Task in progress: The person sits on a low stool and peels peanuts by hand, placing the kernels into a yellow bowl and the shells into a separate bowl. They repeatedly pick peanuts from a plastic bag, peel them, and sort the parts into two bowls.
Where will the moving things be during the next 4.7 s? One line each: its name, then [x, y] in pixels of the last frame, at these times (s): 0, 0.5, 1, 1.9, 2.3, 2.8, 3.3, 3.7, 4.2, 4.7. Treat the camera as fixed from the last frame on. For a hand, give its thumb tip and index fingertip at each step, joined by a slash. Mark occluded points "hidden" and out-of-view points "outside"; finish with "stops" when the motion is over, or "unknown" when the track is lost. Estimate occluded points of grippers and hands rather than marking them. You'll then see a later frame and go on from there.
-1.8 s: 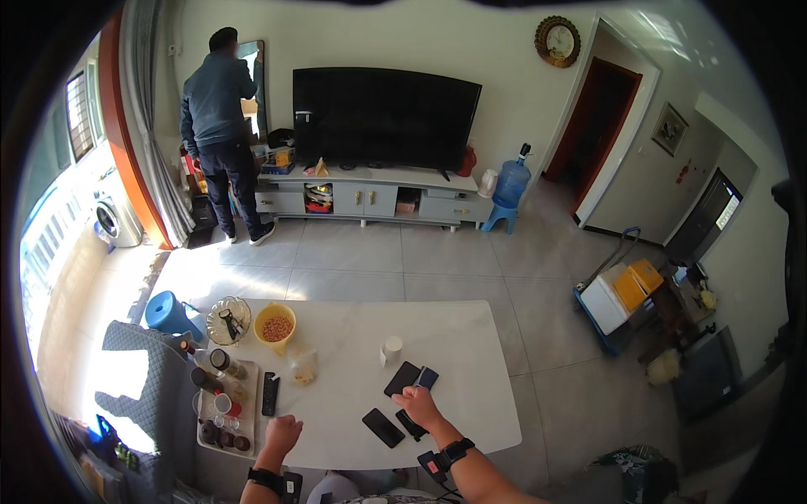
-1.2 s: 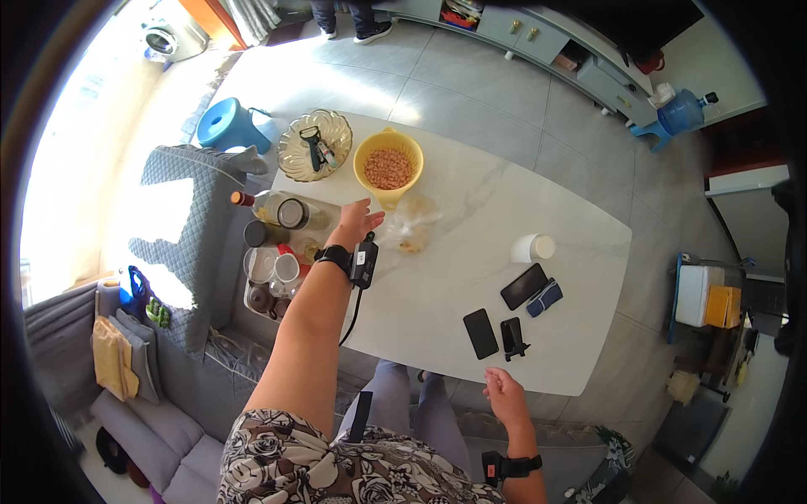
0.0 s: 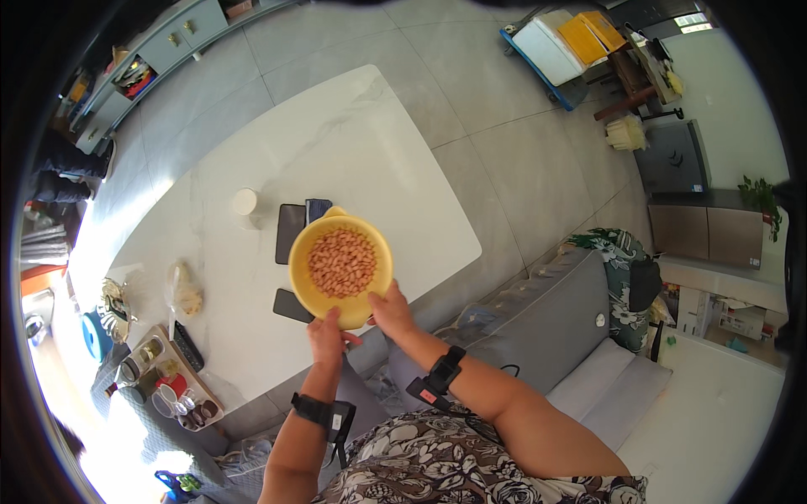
yellow bowl of peanut kernels: [340, 267] [419, 228] stops
left hand: [332, 307]/[343, 317] [348, 339]/[347, 330] [325, 385]/[330, 388] [287, 409]/[295, 432] [431, 315]/[425, 327] [529, 168]/[522, 172] [643, 130]/[637, 130] [659, 134]/[655, 134] [652, 121]/[650, 122] [651, 131]/[647, 128]
right hand: [368, 291]/[375, 283] [436, 245]/[436, 241] [447, 231]/[446, 237] [430, 339]/[439, 335] [550, 271]/[540, 258] [612, 199]/[603, 195] [665, 209]/[660, 207] [677, 177]/[673, 176] [674, 164]/[671, 164] [666, 155]/[664, 154]

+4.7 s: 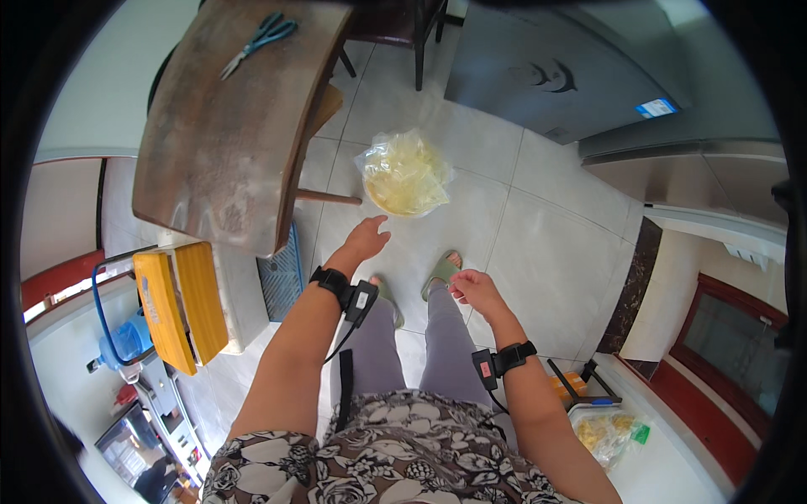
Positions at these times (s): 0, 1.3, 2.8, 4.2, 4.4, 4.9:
yellow plastic waste bin: [403, 179] [408, 175] [315, 464] [347, 437] [345, 442] [338, 463]
translucent plastic bin liner: [403, 171] [406, 167] [309, 483] [340, 455] [341, 462] [339, 489]
left hand: [388, 234]/[385, 218] [396, 196]/[394, 184] outside [352, 480]/[351, 479] [349, 483]/[349, 482] [356, 481]/[356, 479]
right hand: [454, 282]/[448, 283] [420, 202]/[424, 202] [324, 475]/[327, 469] [363, 453]/[365, 447] [362, 455]/[363, 450] [355, 475]/[347, 474]

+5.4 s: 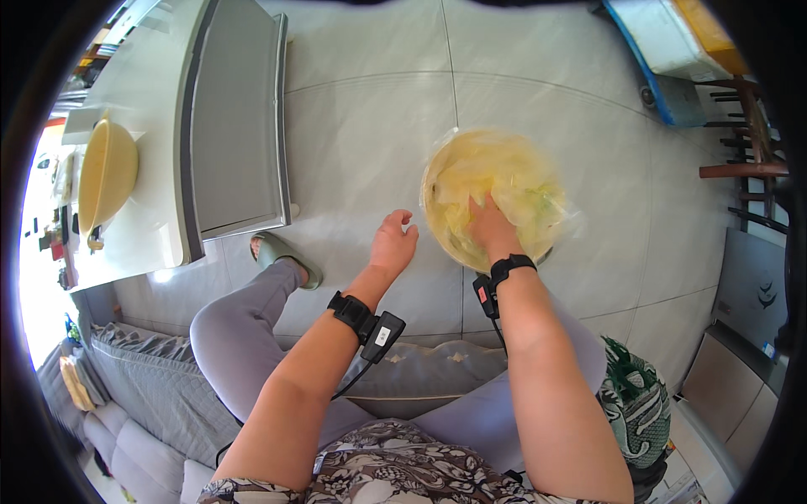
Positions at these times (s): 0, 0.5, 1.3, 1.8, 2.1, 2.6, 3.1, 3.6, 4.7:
yellow bowl of peanut kernels: [107, 176] [107, 176] [107, 176] [111, 170] [99, 219] [97, 223] [97, 223] [87, 208] [72, 231]
yellow plastic waste bin: [489, 199] [504, 187] stops
translucent plastic bin liner: [497, 195] [509, 184] [504, 211] stops
clear plastic bag of unshelled peanuts: [109, 55] [109, 55] [109, 55] [109, 55] [109, 55] [109, 55] [109, 55] [109, 55] [151, 201]
left hand: [416, 227]/[408, 214] [447, 230]/[438, 221] [238, 205]/[252, 215] [130, 176]/[133, 160] [113, 218]/[115, 202] [148, 259]/[154, 267] [116, 229]/[141, 218] [104, 224]/[111, 214] [151, 234]/[148, 216]
right hand: [473, 225]/[470, 194] [477, 188]/[480, 174] [444, 253]/[453, 257] [419, 299]/[438, 307] [420, 323]/[435, 326] [356, 356]/[372, 351] [226, 219]/[238, 216] [151, 39]/[154, 15] [182, 284]/[184, 270]

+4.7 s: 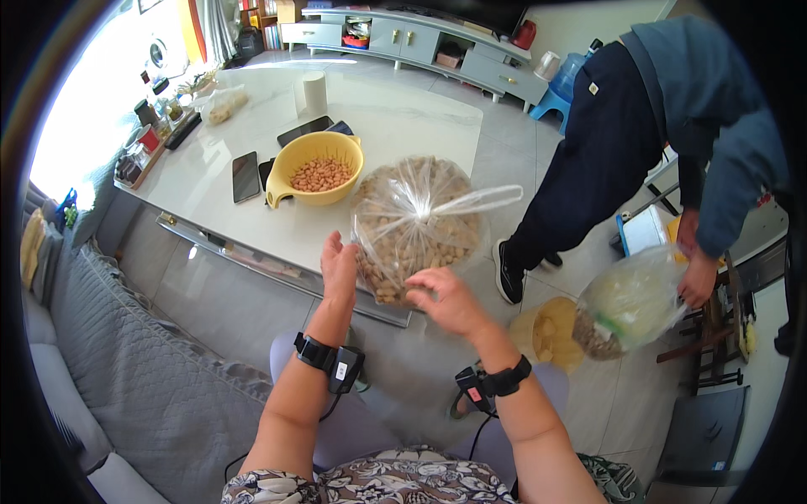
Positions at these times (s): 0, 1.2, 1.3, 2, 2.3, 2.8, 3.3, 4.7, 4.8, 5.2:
clear plastic bag of unshelled peanuts: [417, 229] [411, 221] [404, 217] [407, 225] [408, 216] [410, 221] [406, 220] [393, 198] stops
left hand: [355, 242]/[341, 229] [372, 171]/[376, 161] [372, 155]/[377, 143] [369, 236]/[342, 168] [383, 261]/[374, 185] [402, 166]/[395, 158] [403, 204]/[393, 177] [442, 355]/[410, 374] [447, 357]/[414, 377] [500, 380]/[466, 391]
right hand: [419, 285]/[419, 280] [469, 150]/[469, 144] [456, 154]/[461, 148] [494, 162]/[487, 160] [457, 178]/[477, 141] [477, 168]/[473, 173] [480, 182]/[494, 169] [519, 372]/[498, 385] [534, 378]/[510, 389] unknown

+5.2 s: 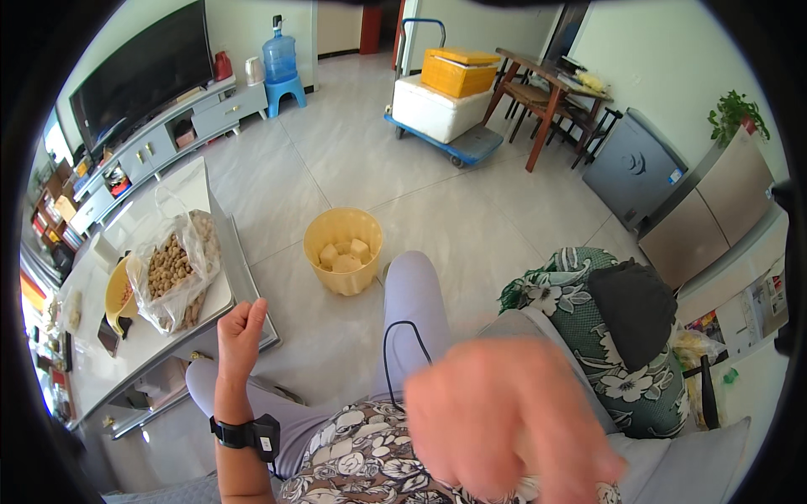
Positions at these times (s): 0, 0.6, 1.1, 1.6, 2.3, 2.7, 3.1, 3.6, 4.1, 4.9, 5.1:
yellow plastic waste bin: [343, 249] [343, 249] [337, 256] [335, 244] [309, 250] stops
left hand: [260, 303]/[250, 331] [331, 277]/[324, 289] [330, 303]/[326, 300] [327, 268]/[321, 270] [379, 83]/[374, 89] [352, 38]/[357, 39] [352, 23]/[355, 24] [349, 23]/[350, 24] [368, 24]/[370, 25] [343, 30]/[342, 31] [338, 43]/[337, 45]
right hand: [633, 458]/outside [544, 242]/[546, 256] [364, 124]/[350, 112] outside outside [425, 9]/[439, 12] [411, 13]/[413, 12] [404, 28]/[403, 33] [404, 39]/[404, 43] [394, 22]/[393, 25] [389, 26]/[388, 30]

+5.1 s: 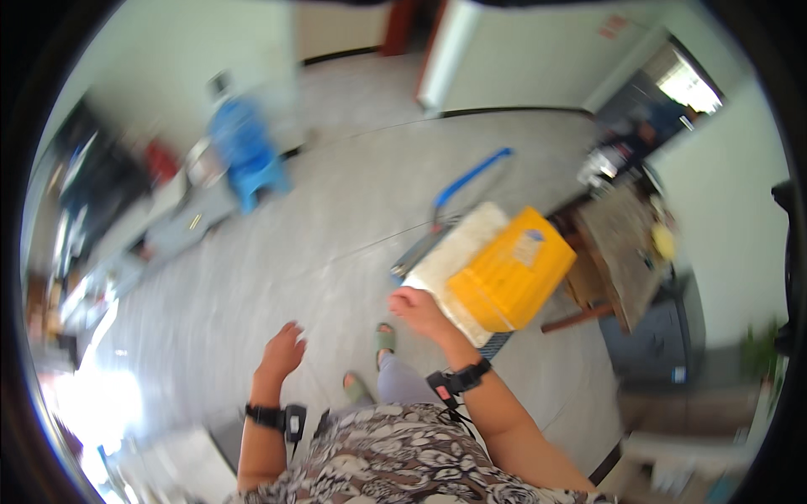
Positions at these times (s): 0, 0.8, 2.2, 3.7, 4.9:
left hand: [302, 342]/[300, 331] outside outside outside unknown
right hand: [394, 301]/[391, 305] [330, 502]/[339, 498] outside outside unknown

